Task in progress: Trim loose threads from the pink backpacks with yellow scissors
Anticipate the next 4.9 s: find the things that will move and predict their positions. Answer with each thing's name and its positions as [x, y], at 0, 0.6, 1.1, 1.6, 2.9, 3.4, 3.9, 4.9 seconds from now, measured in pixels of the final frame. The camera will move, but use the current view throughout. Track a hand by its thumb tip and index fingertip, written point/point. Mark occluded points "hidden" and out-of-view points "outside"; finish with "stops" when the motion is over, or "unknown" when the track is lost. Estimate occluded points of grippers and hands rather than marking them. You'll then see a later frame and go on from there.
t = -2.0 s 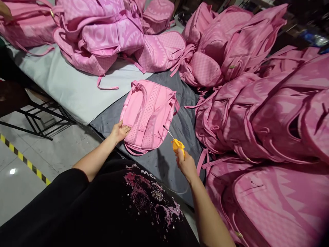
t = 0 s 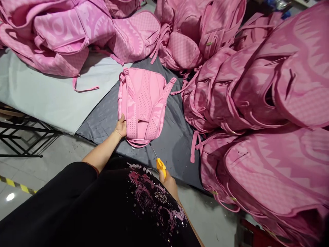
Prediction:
pink backpack: [142, 105] [142, 104] [142, 104] [148, 97] [161, 126] [150, 123] [144, 117] [151, 112]
yellow thread trimming tool: [161, 166] [150, 161] [151, 155] [160, 158] hidden hidden [177, 145] [155, 139]
left hand: [124, 113]/[136, 115] [142, 141]/[147, 129] [146, 130]/[155, 119] [144, 130]/[142, 120] [159, 118]/[164, 117] [158, 116]/[148, 121] [142, 110]/[138, 116] [164, 115]/[155, 119]
right hand: [161, 168]/[160, 169] [147, 163]/[149, 166] [151, 157]/[152, 158] [157, 162]/[158, 159] unknown

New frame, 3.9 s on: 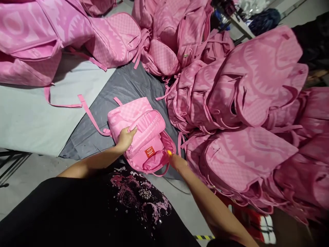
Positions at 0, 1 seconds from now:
pink backpack: [140, 134] [148, 131]
yellow thread trimming tool: [169, 153] [150, 150]
left hand: [138, 127]/[133, 134] [161, 134]/[152, 137]
right hand: [165, 152]/[169, 158] [152, 150]/[147, 157]

